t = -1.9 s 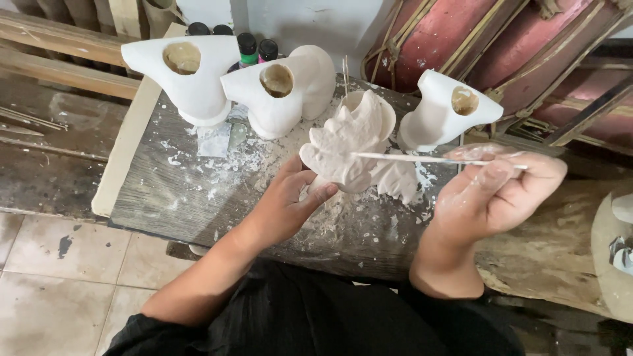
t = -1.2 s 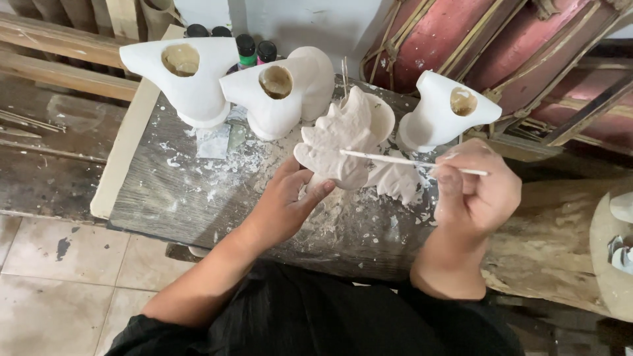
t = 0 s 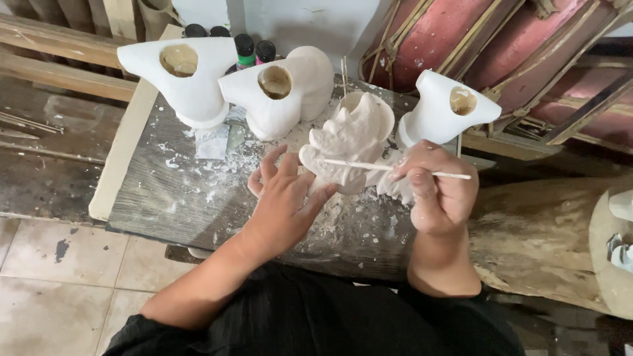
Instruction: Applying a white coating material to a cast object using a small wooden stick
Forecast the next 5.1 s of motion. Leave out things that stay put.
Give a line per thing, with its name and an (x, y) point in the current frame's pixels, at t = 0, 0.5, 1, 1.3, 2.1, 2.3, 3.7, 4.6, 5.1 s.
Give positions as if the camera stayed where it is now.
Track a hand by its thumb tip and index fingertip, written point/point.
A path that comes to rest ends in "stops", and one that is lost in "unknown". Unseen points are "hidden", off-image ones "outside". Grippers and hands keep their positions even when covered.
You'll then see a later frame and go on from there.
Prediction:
white spiky cast figurine head: (345, 144) (349, 140) (351, 132) (352, 134) (350, 131) (347, 128) (329, 120) (338, 121) (341, 124)
thin white-coated wooden stick: (397, 169) (405, 160) (406, 166) (407, 166) (400, 162) (416, 166) (414, 180) (382, 197) (401, 189)
left hand: (337, 187)/(309, 201) (338, 180)/(311, 195) (341, 172)/(313, 184) (340, 176)/(313, 187) (341, 174)/(314, 186) (339, 174)/(314, 187) (329, 168)/(323, 157) (338, 170)/(326, 169) (337, 173)/(322, 176)
right hand: (420, 172)/(400, 171) (428, 167)/(407, 163) (427, 167)/(408, 166) (424, 167)/(406, 166) (420, 169)/(400, 165) (432, 172)/(414, 168) (420, 201)/(408, 188) (390, 211)/(377, 201) (412, 205)/(393, 196)

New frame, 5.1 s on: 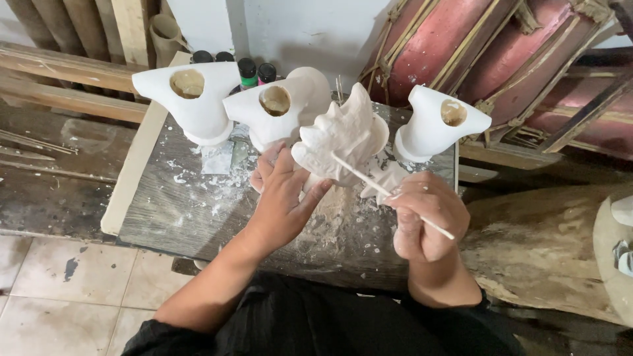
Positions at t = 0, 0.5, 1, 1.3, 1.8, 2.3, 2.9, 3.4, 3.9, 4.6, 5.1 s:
thin white-coated wooden stick: (392, 196) (378, 196) (356, 191) (388, 196) (393, 199) (380, 192) (382, 202) (398, 196) (361, 195) (401, 186) (422, 177)
right hand: (402, 211)/(385, 203) (392, 210)/(374, 205) (369, 207)/(352, 199) (399, 212)/(384, 202) (403, 210)/(387, 206) (393, 211)/(379, 202) (394, 211)/(376, 208) (408, 210)/(393, 206) (376, 207)/(361, 203) (415, 198)/(398, 192) (432, 189)/(415, 181)

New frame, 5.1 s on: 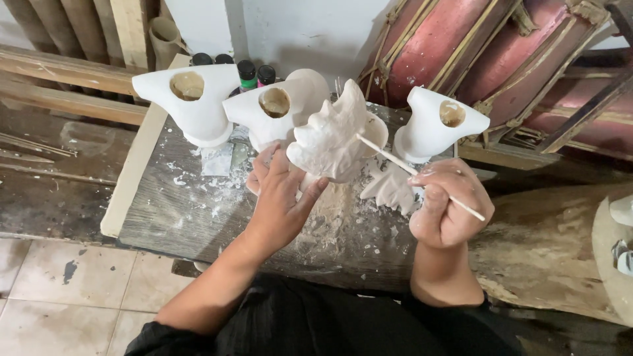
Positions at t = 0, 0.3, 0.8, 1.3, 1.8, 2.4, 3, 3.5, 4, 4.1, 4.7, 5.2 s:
white spiky cast figurine head: (329, 135) (329, 136) (329, 136) (327, 134) (321, 129) (320, 134) (314, 151) (307, 152) (317, 186) (314, 184) (306, 185) (311, 190)
thin white-coated wooden stick: (420, 177) (417, 178) (351, 194) (365, 192) (391, 195) (417, 178) (393, 141) (437, 132) (439, 178) (446, 177) (456, 203) (440, 209)
left hand: (330, 179)/(321, 176) (331, 180)/(316, 186) (332, 179)/(318, 185) (329, 179)/(320, 173) (325, 177)/(318, 165) (320, 179)/(316, 162) (321, 188)/(326, 193) (318, 196)/(324, 177) (317, 204)/(322, 178) (319, 206)/(324, 177) (316, 218)/(330, 190) (317, 217)/(328, 185)
right hand: (431, 189)/(414, 181) (431, 190)/(413, 185) (361, 210)/(349, 202) (377, 206)/(363, 199) (404, 203)/(388, 198) (434, 181)/(417, 176) (369, 133)/(381, 140) (474, 125)/(467, 133) (509, 179)/(489, 180) (522, 179)/(498, 174) (504, 208)/(525, 209) (483, 211)/(502, 213)

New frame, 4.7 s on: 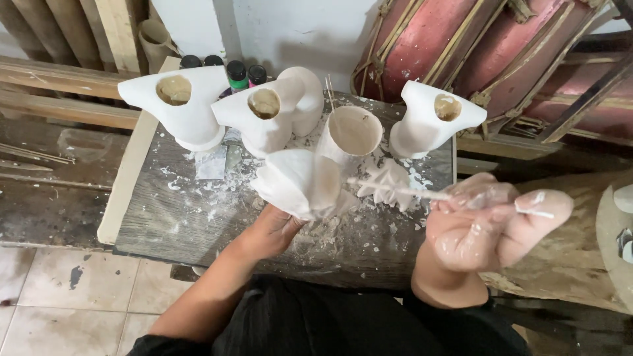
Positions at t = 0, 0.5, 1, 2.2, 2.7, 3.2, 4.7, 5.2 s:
white spiky cast figurine head: (300, 183) (305, 187) (312, 175) (319, 181) (316, 176) (314, 178) (307, 174) (308, 173)
thin white-coated wooden stick: (450, 198) (433, 204) (436, 188) (441, 183) (428, 185) (421, 203) (422, 210) (386, 130)
left hand: (311, 217)/(325, 187) (313, 214)/(323, 182) (314, 204)/(323, 177) (317, 206)/(325, 176) (317, 206)/(325, 182) (315, 204)/(324, 178) (310, 198)/(320, 176) (311, 197)/(323, 180)
right hand: (499, 202)/(521, 202) (477, 205)/(497, 206) (474, 185)/(488, 180) (475, 190)/(494, 188) (459, 197)/(478, 192) (462, 215)/(479, 212) (477, 233)/(500, 229) (396, 123)/(383, 122)

